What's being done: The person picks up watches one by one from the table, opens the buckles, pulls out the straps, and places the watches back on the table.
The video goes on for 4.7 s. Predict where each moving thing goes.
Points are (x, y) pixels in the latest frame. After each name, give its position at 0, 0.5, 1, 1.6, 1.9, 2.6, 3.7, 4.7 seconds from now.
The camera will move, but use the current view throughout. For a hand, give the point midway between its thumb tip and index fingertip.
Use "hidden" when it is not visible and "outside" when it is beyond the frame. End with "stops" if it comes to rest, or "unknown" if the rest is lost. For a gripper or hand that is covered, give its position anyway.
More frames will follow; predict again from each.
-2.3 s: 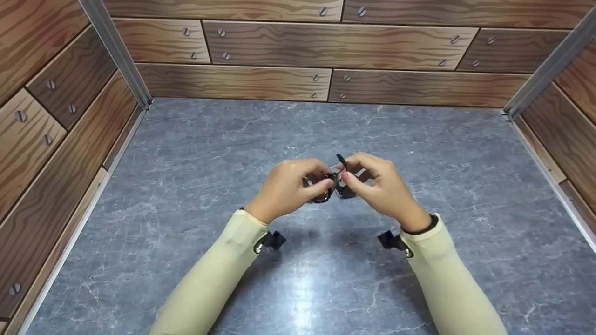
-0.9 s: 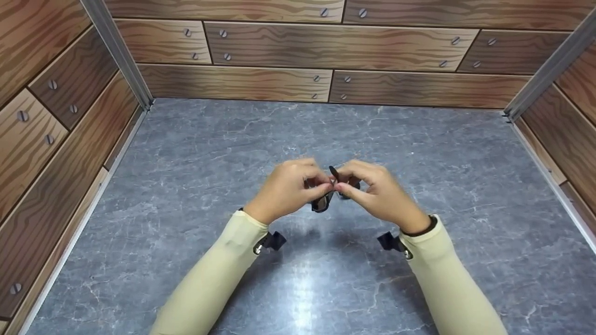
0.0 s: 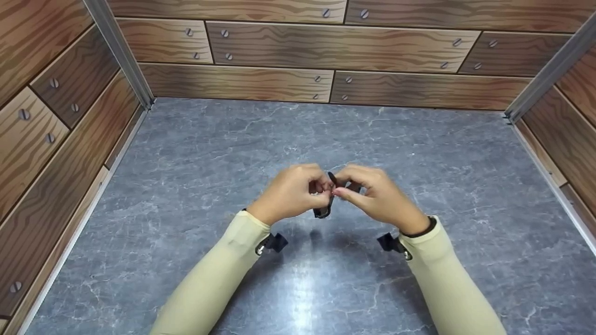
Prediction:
left hand: (335, 197) (335, 197) (335, 197) (336, 196) (335, 195) (336, 194) (342, 184) (347, 191)

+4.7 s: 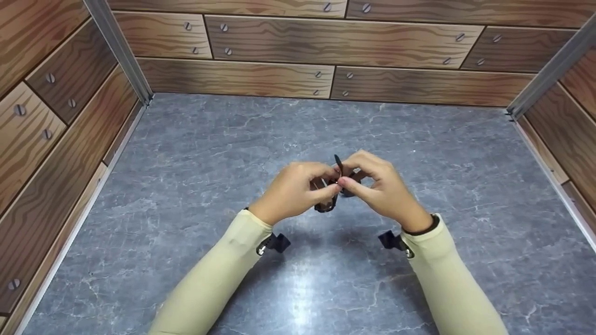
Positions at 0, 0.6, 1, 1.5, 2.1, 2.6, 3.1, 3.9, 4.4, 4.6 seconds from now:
black watch with thin strap: (328, 195) (328, 182) (327, 182) (326, 185) (327, 187) (328, 187) (324, 187) stops
left hand: (348, 189) (345, 174) (344, 174) (344, 176) stops

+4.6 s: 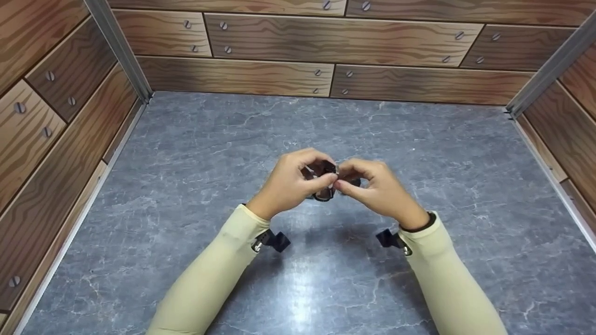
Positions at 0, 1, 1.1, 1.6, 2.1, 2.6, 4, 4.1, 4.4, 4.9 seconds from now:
left hand: (344, 176) (343, 173) (343, 173) (344, 173) (345, 171) (345, 172) (338, 166) (336, 165) (333, 165) (331, 166)
right hand: (341, 185) (343, 180) (344, 179) (345, 178) (346, 178) (345, 178) (348, 175) (349, 172) (349, 169) (349, 167)

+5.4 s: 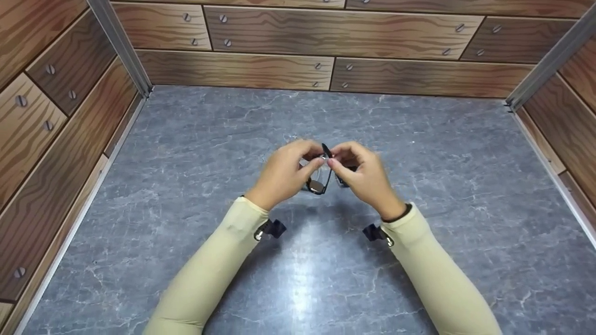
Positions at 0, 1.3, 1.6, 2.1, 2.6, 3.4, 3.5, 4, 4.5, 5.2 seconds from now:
black watch with thin strap: (319, 181) (273, 177) stops
light blue digital watch: (304, 188) (304, 188) (304, 188) (304, 188) (304, 188) (304, 188) (304, 188) (304, 188) (304, 188) (314, 175)
left hand: (331, 161) (281, 163) (277, 160) (285, 133) (288, 139) (301, 158) (302, 159) (305, 165) (310, 181) (312, 185)
right hand: (337, 163) (295, 160) (322, 149) (379, 146) (392, 150) (379, 160) (379, 161) (373, 168) (363, 176) (363, 179)

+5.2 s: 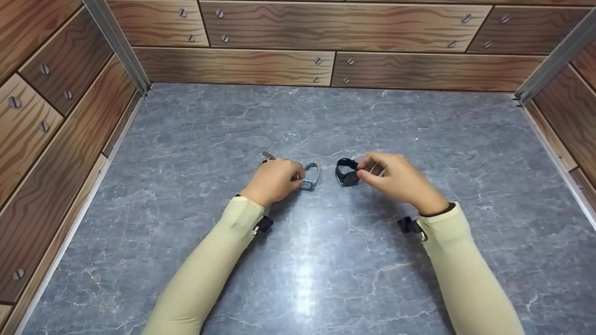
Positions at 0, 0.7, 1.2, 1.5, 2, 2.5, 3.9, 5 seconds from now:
light blue digital watch: (309, 178) (313, 171) (311, 147) (313, 145) (316, 144) (324, 147) (332, 154) (332, 159)
left hand: (312, 185) (316, 179) (311, 162) (313, 161) (315, 161) (321, 165) (334, 164) (334, 165)
right hand: (364, 178) (365, 178) (365, 175) (365, 173) (365, 173) (362, 173) (348, 163) (351, 163)

